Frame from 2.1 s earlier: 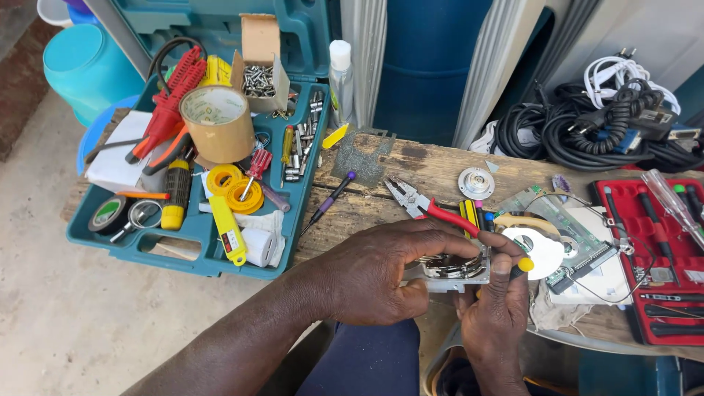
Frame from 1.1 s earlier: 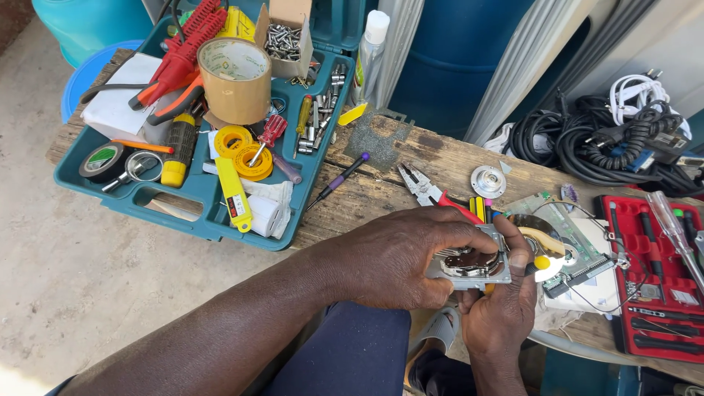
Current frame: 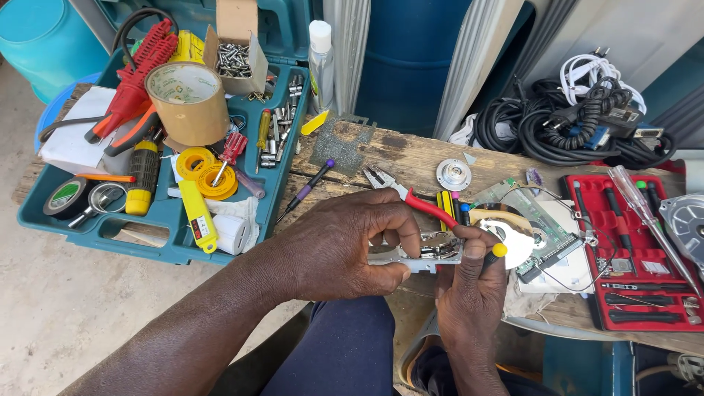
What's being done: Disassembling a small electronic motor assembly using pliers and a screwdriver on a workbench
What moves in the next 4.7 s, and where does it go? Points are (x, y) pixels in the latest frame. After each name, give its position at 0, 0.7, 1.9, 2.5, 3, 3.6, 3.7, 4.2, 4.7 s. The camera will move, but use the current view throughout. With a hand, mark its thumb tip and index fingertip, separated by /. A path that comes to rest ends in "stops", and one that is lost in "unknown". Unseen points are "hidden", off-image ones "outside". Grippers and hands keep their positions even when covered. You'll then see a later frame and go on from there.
silver hard drive chassis with actuator: (424, 254) (421, 255) (422, 250) (426, 249) (438, 195) (449, 205) (445, 205) (451, 217) (432, 220)
black precision screwdriver with yellow cap: (491, 259) (488, 261) (496, 256) (493, 253) (522, 256) (496, 253) (491, 253) (490, 265) (492, 270)
left hand: (399, 274)/(411, 254) (388, 249)/(398, 242) (402, 270)/(421, 244) (390, 265)/(433, 230) (411, 239)/(452, 221) (399, 199)/(408, 165) (390, 193)/(404, 168) (385, 213)/(423, 149) (393, 210)/(424, 174)
right hand: (480, 242)/(460, 235) (474, 244)/(458, 236) (487, 237)/(462, 235) (482, 237)/(453, 229) (478, 249)/(492, 225) (440, 249)/(463, 237) (437, 247)/(458, 236) (437, 243)/(465, 227) (439, 245)/(461, 243)

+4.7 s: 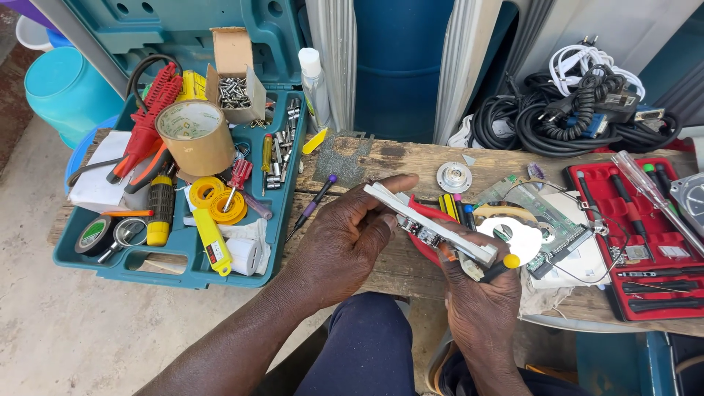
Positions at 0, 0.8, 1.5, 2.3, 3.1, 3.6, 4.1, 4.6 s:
silver hard drive chassis with actuator: (431, 225) (447, 216) (441, 213) (457, 197) (399, 204) (375, 183) (391, 171) (393, 179)
black precision screwdriver with yellow cap: (497, 270) (494, 266) (492, 267) (501, 258) (469, 261) (512, 210) (494, 202) (510, 204)
left hand: (390, 220)/(416, 183) (394, 229)/(408, 190) (391, 217)/(405, 203) (401, 218)/(411, 193) (372, 189)/(376, 204) (350, 189)/(348, 195) (364, 187)/(355, 175) (366, 187)/(358, 184)
right hand: (443, 249)/(463, 246) (443, 244)/(464, 233) (443, 244)/(463, 231) (451, 247)/(460, 233) (420, 257)/(439, 211) (515, 228)/(522, 196) (492, 214)/(498, 204) (509, 219)/(520, 182)

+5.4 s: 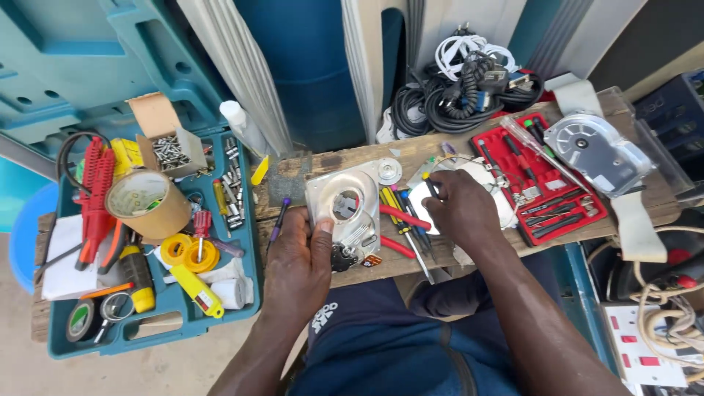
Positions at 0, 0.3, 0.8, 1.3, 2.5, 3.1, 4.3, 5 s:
silver hard drive chassis with actuator: (345, 217) (341, 211) (341, 204) (378, 213) (402, 218) (403, 218) (406, 217) (408, 215)
black precision screwdriver with yellow cap: (431, 189) (421, 190) (411, 196) stops
left hand: (323, 219)/(323, 218) (315, 209)/(319, 211) (315, 202)/(320, 203) (358, 204)/(364, 201) (367, 232)/(379, 224) (366, 230)/(376, 228) (366, 235)/(382, 223) (368, 230)/(384, 218)
right hand: (427, 202)/(432, 179) (422, 201)/(426, 183) (415, 210)/(409, 201) (412, 231)/(401, 214) (431, 238)/(421, 222) (434, 240)/(422, 222) (434, 234)/(421, 221) (433, 233)/(422, 219)

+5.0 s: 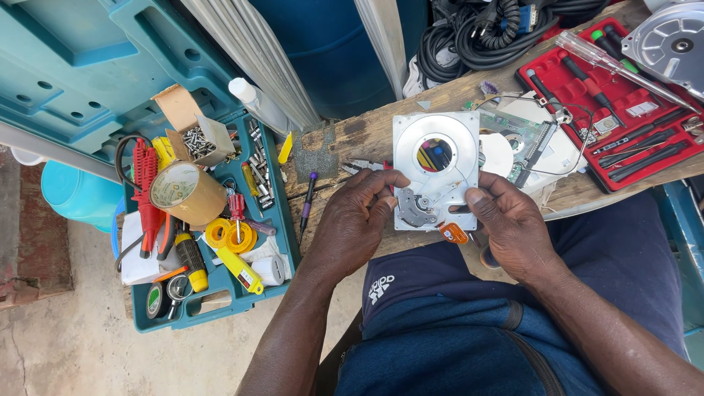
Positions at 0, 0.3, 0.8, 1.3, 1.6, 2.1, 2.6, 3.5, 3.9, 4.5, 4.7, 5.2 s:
silver hard drive chassis with actuator: (436, 172) (437, 171) (433, 173) (434, 170) (411, 181) (402, 181) (415, 181) (381, 160) (379, 161) (380, 161) stops
left hand: (387, 192)/(405, 177) (383, 192)/(403, 169) (386, 195)/(406, 177) (381, 180)/(380, 163) (371, 172)/(390, 180) (368, 166)/(384, 180) (372, 166)/(393, 176) (338, 158)/(350, 152) (337, 158)/(347, 152) (338, 155)/(349, 148) (340, 156)/(351, 152) (344, 157)/(359, 155)
right hand: (469, 189)/(456, 176) (470, 191)/(457, 175) (469, 194)/(455, 178) (470, 192)/(458, 175) (451, 200)/(441, 180) (435, 198)/(426, 180) (439, 197)/(433, 189) (414, 235)/(418, 203) (423, 224)/(423, 197) (430, 216)/(426, 194) (430, 215)/(426, 195) (434, 206)/(423, 193)

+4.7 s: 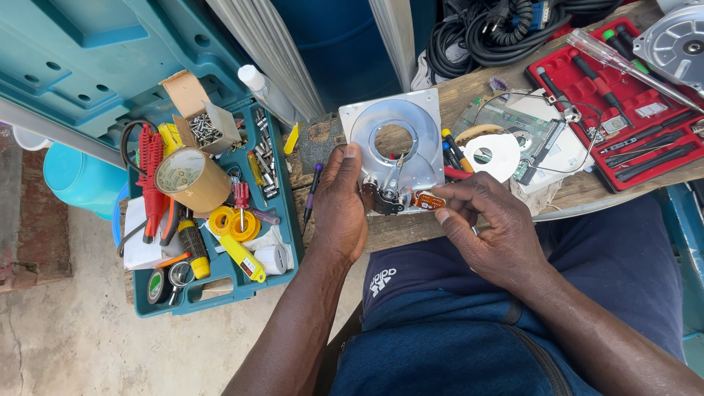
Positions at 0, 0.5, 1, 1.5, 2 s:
silver hard drive chassis with actuator: (394, 154) (397, 154) (400, 156) (407, 155) (419, 160)
left hand: (351, 146)/(362, 144) (355, 148)/(370, 147) (359, 150)/(376, 153) (364, 148)/(382, 154) (372, 156)/(387, 164)
right hand: (441, 208)/(437, 188) (446, 198)/(435, 186) (449, 197)/(438, 186) (448, 202)/(444, 188) (440, 204)/(454, 196)

